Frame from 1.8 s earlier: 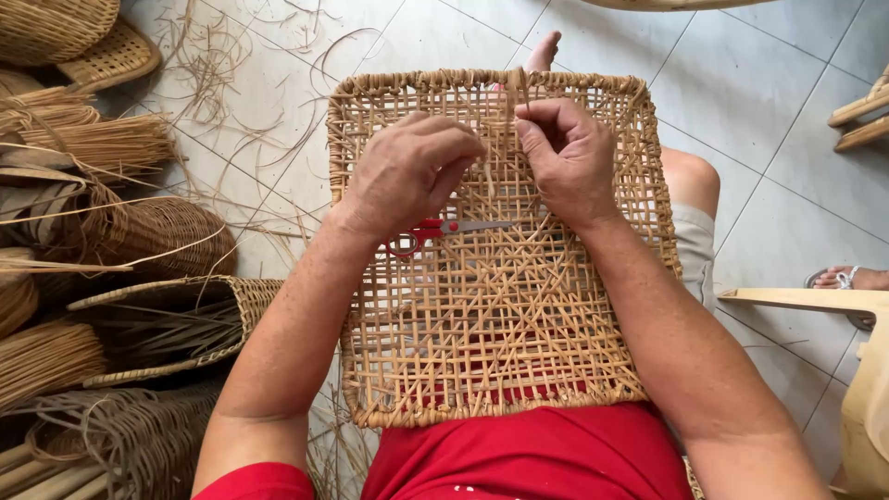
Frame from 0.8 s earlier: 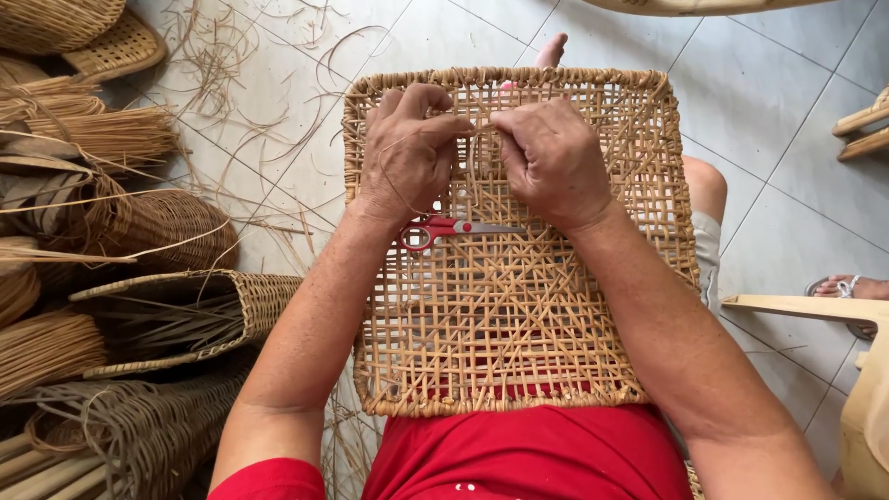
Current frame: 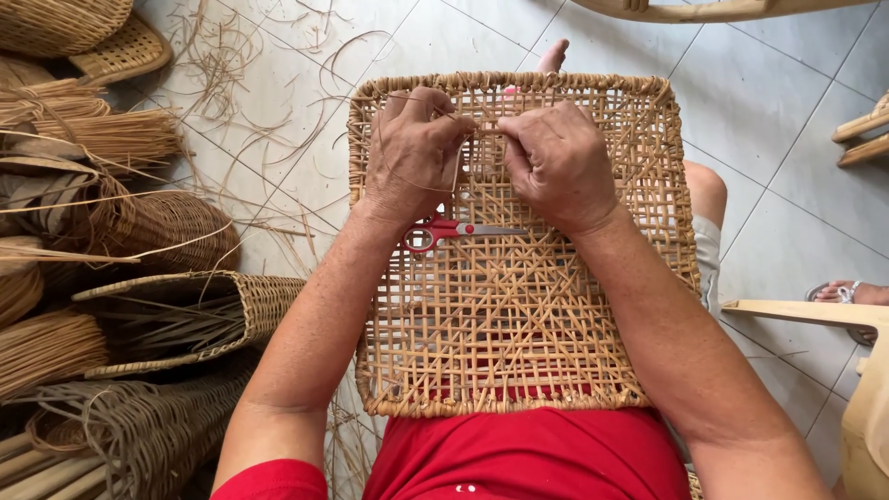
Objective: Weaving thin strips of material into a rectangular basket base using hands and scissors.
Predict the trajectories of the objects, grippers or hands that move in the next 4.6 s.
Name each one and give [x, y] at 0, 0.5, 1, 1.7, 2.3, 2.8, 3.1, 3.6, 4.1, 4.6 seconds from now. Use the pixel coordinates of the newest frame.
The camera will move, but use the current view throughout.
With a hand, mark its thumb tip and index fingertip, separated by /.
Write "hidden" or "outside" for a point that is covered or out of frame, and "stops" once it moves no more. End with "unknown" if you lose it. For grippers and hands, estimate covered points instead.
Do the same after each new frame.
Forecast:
thin rattan strip: [483, 131] [484, 120] [487, 119] [482, 123] [489, 85] [479, 76] [472, 106] [461, 84] [480, 111] [461, 118]
left hand: [469, 135]/[471, 129] [457, 134]/[468, 117] [473, 129]/[478, 108] [453, 126]/[474, 106] [482, 109]/[516, 79] [488, 95]/[514, 55] [479, 91]/[490, 58] [432, 111]/[433, 114] [470, 110]/[460, 112] [437, 117]/[426, 115]
right hand: [508, 134]/[502, 122] [509, 134]/[501, 129] [509, 133]/[504, 124] [513, 135]/[505, 129] [519, 129]/[519, 127] [518, 128]/[516, 128] [509, 130]/[509, 128] [499, 126]/[498, 124] [502, 125]/[500, 115] [482, 130]/[480, 111]

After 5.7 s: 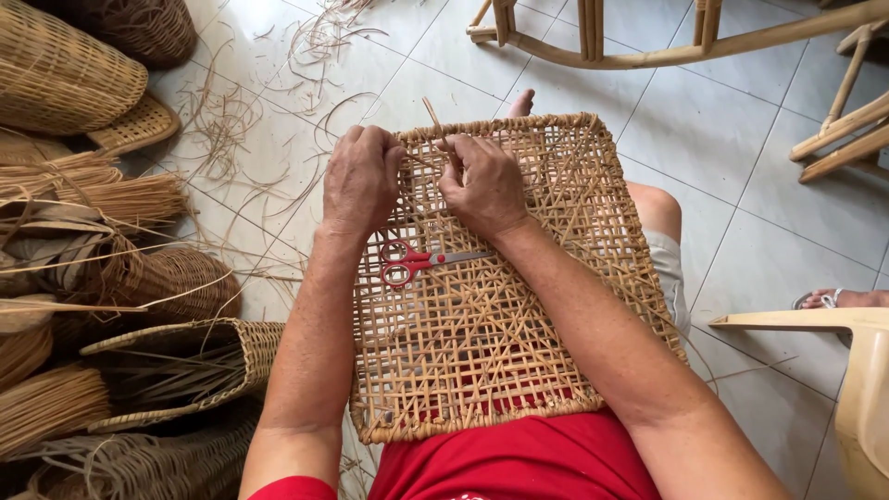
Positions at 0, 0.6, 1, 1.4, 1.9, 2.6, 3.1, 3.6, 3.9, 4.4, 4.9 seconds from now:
thin rattan strip: [439, 135] [449, 130] [447, 159] [453, 158] [397, 135] [473, 166] [459, 148] [416, 134] [391, 116] [383, 117] [390, 173]
left hand: [398, 151]/[390, 156] [405, 151]/[394, 152] [438, 162]/[435, 158] [433, 176]/[416, 179] [310, 93]/[301, 107] [461, 175]/[472, 147] [474, 136]/[471, 142] [461, 145]/[440, 138] [434, 141]/[406, 142] [370, 86]/[364, 104] [444, 148]/[423, 143]
right hand: [451, 171]/[441, 151] [459, 177]/[449, 153] [466, 173]/[461, 174] [460, 172]/[452, 171] [467, 165]/[460, 152] [467, 170]/[471, 141] [461, 170]/[466, 166] [474, 169]/[480, 172] [474, 167]/[477, 164] [477, 172]/[472, 168] [466, 164]/[465, 153]

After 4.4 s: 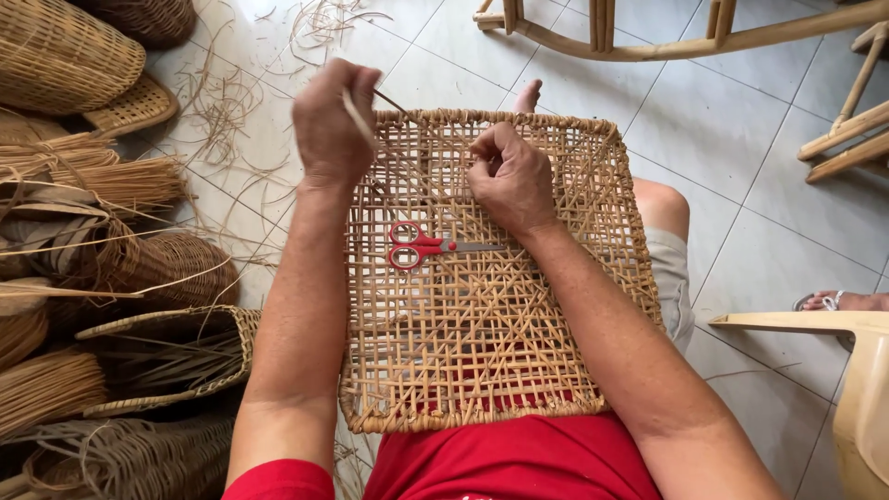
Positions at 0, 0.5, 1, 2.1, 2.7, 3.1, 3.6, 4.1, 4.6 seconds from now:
thin rattan strip: [389, 103] [395, 161] [402, 161] [416, 163] [424, 162] [422, 161] [420, 166] [448, 166] [436, 168]
left hand: [376, 70]/[370, 89] [452, 137]/[430, 131] [414, 101]/[397, 119] [462, 129]/[439, 134] [469, 130]/[441, 130] [462, 133]/[437, 132] [462, 134]/[441, 132] [475, 139]/[443, 134] [471, 130]/[445, 132]
right hand: [485, 163]/[480, 158] [474, 154]/[473, 143] [474, 155]/[467, 139] [494, 159]/[486, 159] stops

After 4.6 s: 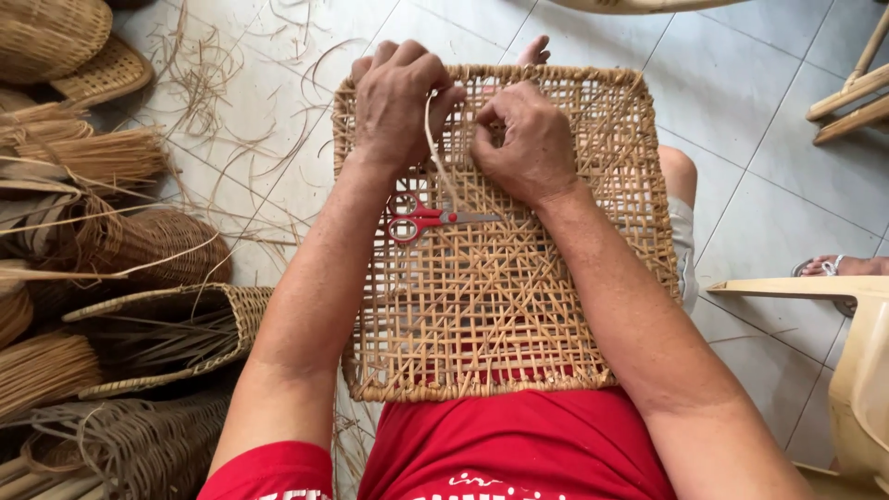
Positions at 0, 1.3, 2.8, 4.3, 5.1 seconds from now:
rectangular woven basket base: [503, 231] [504, 232] [479, 235] stops
thin rattan strip: [429, 133] [378, 110] [429, 42] [496, 22] [538, 139]
left hand: [466, 90]/[438, 93] [414, 60]/[401, 73] unknown
right hand: [486, 121]/[485, 128] [486, 114]/[478, 115] [478, 78]/[453, 45] [541, 34]/[541, 22] [491, 98]/[486, 94]

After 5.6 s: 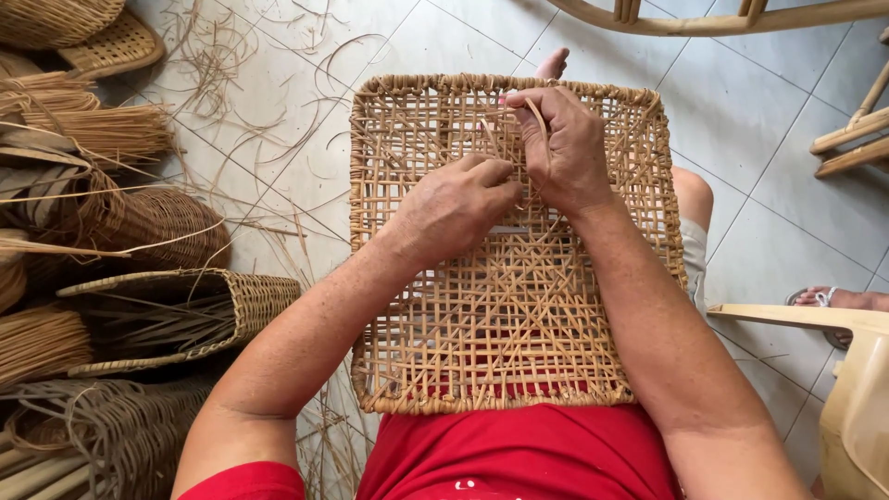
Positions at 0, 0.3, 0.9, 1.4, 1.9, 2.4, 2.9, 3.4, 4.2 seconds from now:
thin rattan strip: [539, 122] [505, 132] [504, 85] [518, 87] [500, 63] [470, 68] [469, 71] [478, 66] [447, 55]
left hand: [501, 203]/[513, 196] [506, 204]/[509, 202] [462, 126]/[487, 96] [485, 71]/[511, 31] [484, 53]/[498, 29] [451, 63]/[458, 39] [461, 97]/[448, 105] [417, 86]/[406, 93] [420, 93]/[408, 98]
right hand: [516, 105]/[506, 102] [499, 114]/[493, 107] [512, 114]/[503, 112] [514, 111]/[508, 115] [513, 111]/[506, 113] [495, 113]/[488, 109] [492, 113]/[487, 108] [475, 107]/[473, 98] [466, 112]/[466, 95]

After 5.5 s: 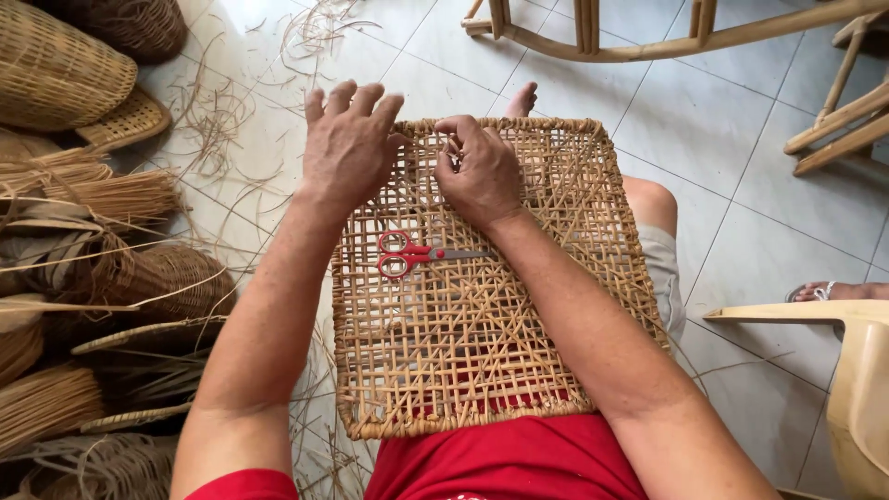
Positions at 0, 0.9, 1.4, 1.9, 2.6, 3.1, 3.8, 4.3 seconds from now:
thin rattan strip: [433, 139] [377, 112] [345, 113] [426, 142] [400, 116] [410, 115] [446, 148] [439, 155]
left hand: [405, 134]/[398, 100] [335, 76]/[324, 82] [292, 115]/[300, 95] [413, 129]/[407, 141] [380, 103]/[379, 115] [385, 95]/[383, 108] [434, 149]/[437, 135] [428, 136]/[423, 140]
right hand: [448, 147]/[443, 129] [445, 153]/[442, 136] [452, 153]/[447, 157] [454, 155]/[451, 158] [454, 159]/[449, 157] [453, 154]/[454, 157] [454, 152]/[459, 154] [451, 156]/[462, 162]

